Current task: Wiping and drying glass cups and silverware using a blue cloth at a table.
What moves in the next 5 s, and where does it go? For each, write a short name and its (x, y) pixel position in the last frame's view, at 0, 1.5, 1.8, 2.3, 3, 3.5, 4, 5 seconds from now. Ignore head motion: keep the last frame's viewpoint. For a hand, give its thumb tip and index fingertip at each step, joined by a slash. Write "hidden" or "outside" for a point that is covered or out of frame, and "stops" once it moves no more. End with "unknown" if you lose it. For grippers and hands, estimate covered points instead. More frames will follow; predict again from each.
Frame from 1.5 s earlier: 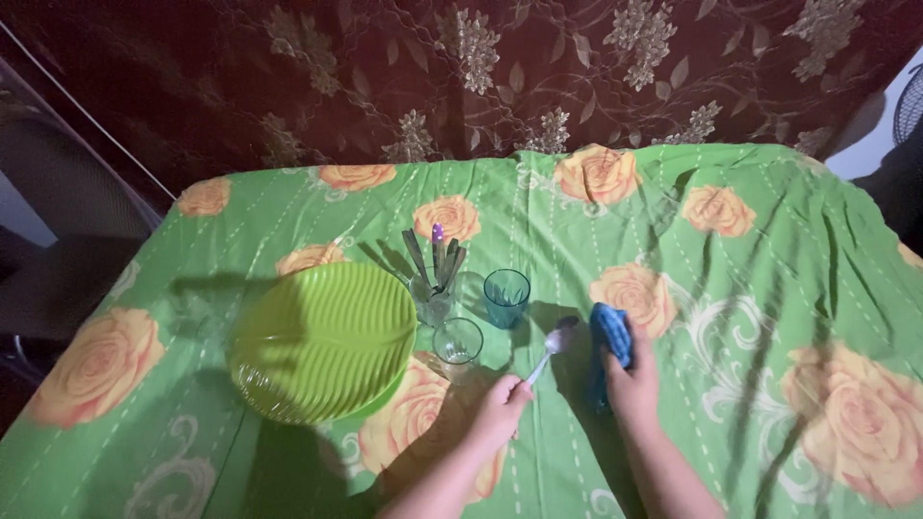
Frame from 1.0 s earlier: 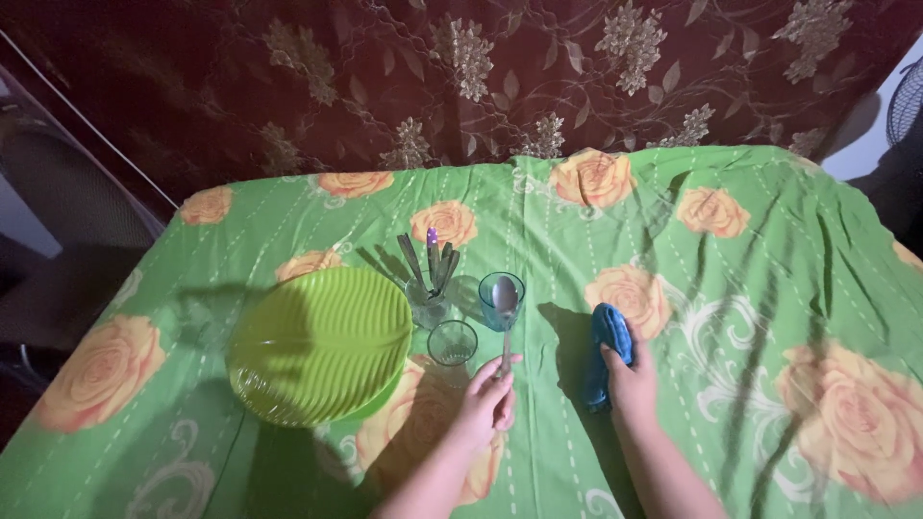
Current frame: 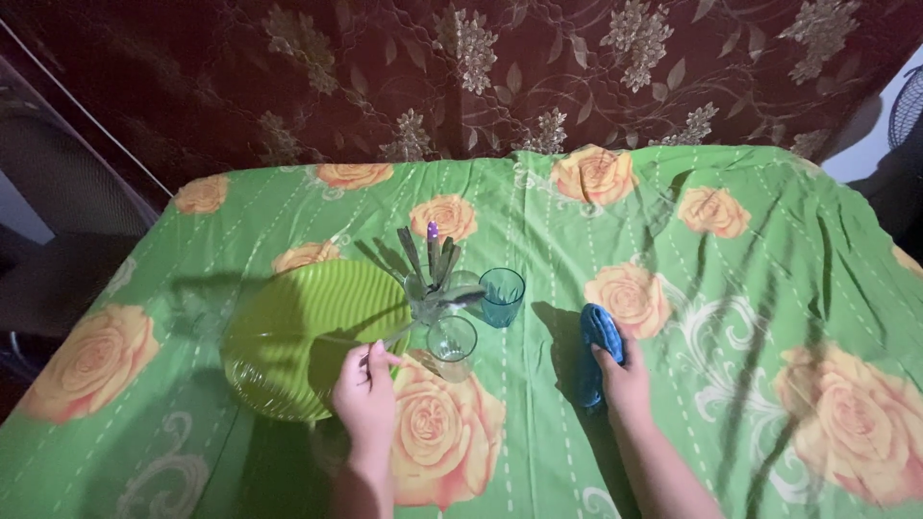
metal spoon: (421, 317) (438, 345) stops
left hand: (380, 349)/(388, 351) (420, 336)/(411, 358) (422, 317)/(405, 353) (434, 259)/(414, 259) (485, 250)/(491, 201) (421, 239)/(434, 212) (396, 251)/(413, 229) (464, 236)/(465, 215)

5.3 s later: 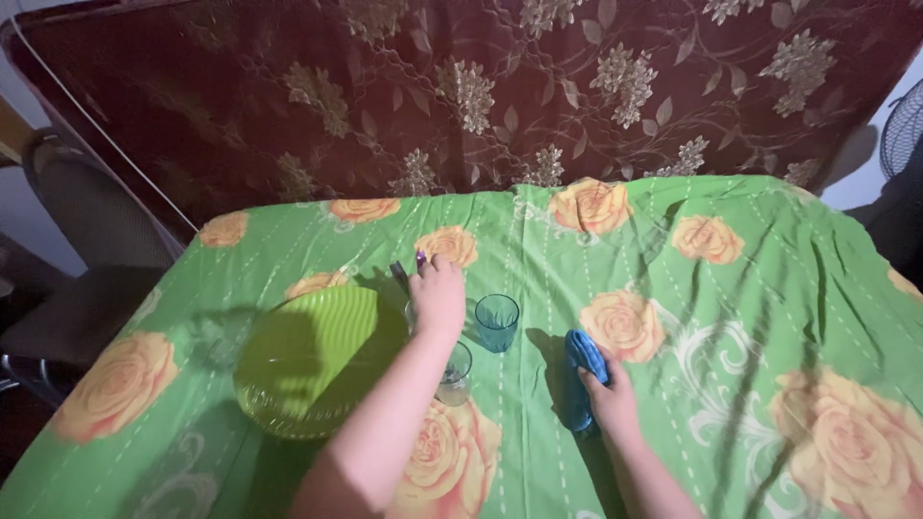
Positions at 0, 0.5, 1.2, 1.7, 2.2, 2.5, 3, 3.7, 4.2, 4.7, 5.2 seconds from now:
blue cloth: (583, 372) (582, 372) (588, 373) (589, 359) (586, 364) (613, 366) (605, 371) (581, 365) (547, 369) (544, 365) (534, 381)
metal spoon: hidden hidden (545, 407) (549, 396) (553, 385) (555, 379) (556, 379) (535, 388) (527, 395) (524, 398) (532, 386)
left hand: (447, 282)/(440, 270) (457, 252)/(455, 242) (542, 378)/(542, 370) (581, 373)/(586, 371) (572, 403)/(578, 402) (542, 374)/(553, 351) (525, 413)/(514, 398) (521, 412)/(517, 399) (527, 409)/(528, 399) (525, 409)/(525, 401) (523, 410)/(526, 408)
right hand: (584, 375)/(593, 348) (584, 375)/(593, 348) (581, 373)/(598, 354) (586, 371)/(600, 351) (582, 370)/(598, 350) (610, 363)/(628, 350) (615, 370)/(614, 355) (591, 390)/(604, 354) (560, 404)/(551, 362) (559, 405)/(546, 356) (551, 413)/(540, 365)

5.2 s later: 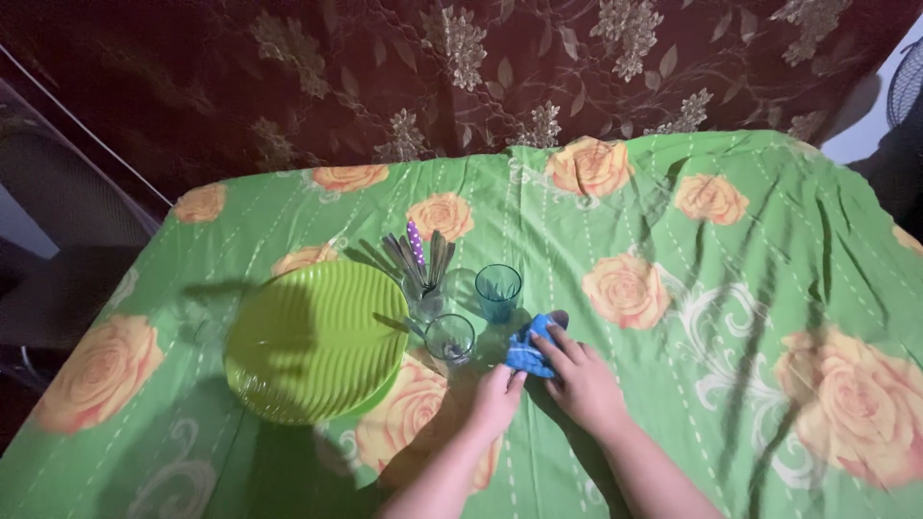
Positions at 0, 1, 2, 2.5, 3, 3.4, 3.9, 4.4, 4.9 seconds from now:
blue cloth: (532, 349) (545, 339) (550, 334) (551, 335) (553, 336) (552, 338) (552, 340) (547, 342) (540, 348)
right hand: (550, 380)/(538, 333) (558, 374)/(552, 328) (565, 366)/(564, 322) (563, 365)/(562, 323) (564, 366)/(564, 325) (560, 366)/(566, 323) (560, 371)/(566, 322) (557, 372)/(557, 325) (553, 381)/(550, 330)

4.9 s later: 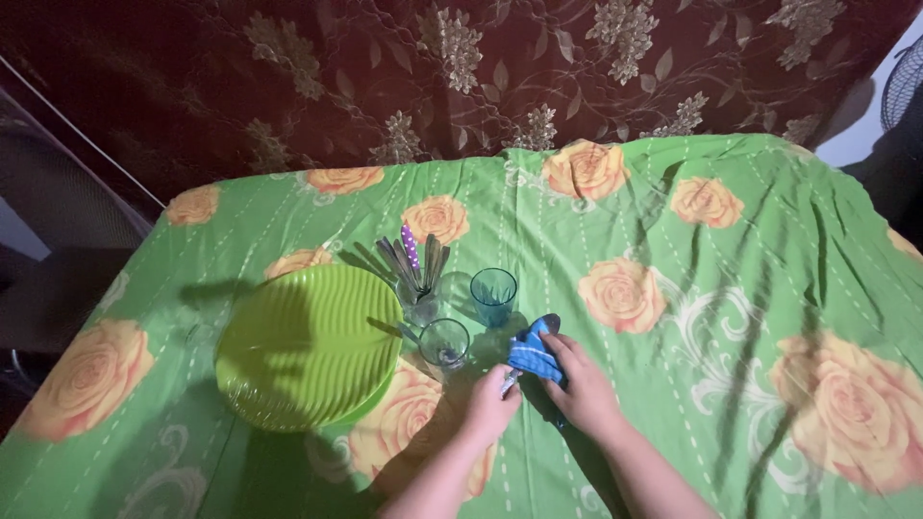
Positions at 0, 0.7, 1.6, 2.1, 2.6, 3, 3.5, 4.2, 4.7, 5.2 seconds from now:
blue cloth: (535, 353) (540, 349) (541, 349) (542, 347) (539, 352) (539, 352) (564, 337) (592, 342) stops
metal spoon: (528, 356) (526, 359) (527, 359) (526, 359) (526, 361) (526, 361) (523, 360) (378, 312) (418, 337) (430, 342)
left hand: (514, 393)/(517, 377) (516, 395)/(518, 372) (516, 393)/(517, 369) (516, 393)/(518, 371) (517, 397)/(519, 373) (516, 396)/(518, 373) (517, 386)/(521, 375) (366, 318)/(355, 317) (401, 347)/(391, 348) (412, 334)/(406, 337)
right hand: (548, 386)/(545, 335) (552, 377)/(554, 332) (551, 378)/(553, 333) (554, 373)/(557, 331) (549, 380)/(551, 337) (549, 380)/(551, 337) (566, 363)/(576, 326) (591, 347)/(606, 320) stops

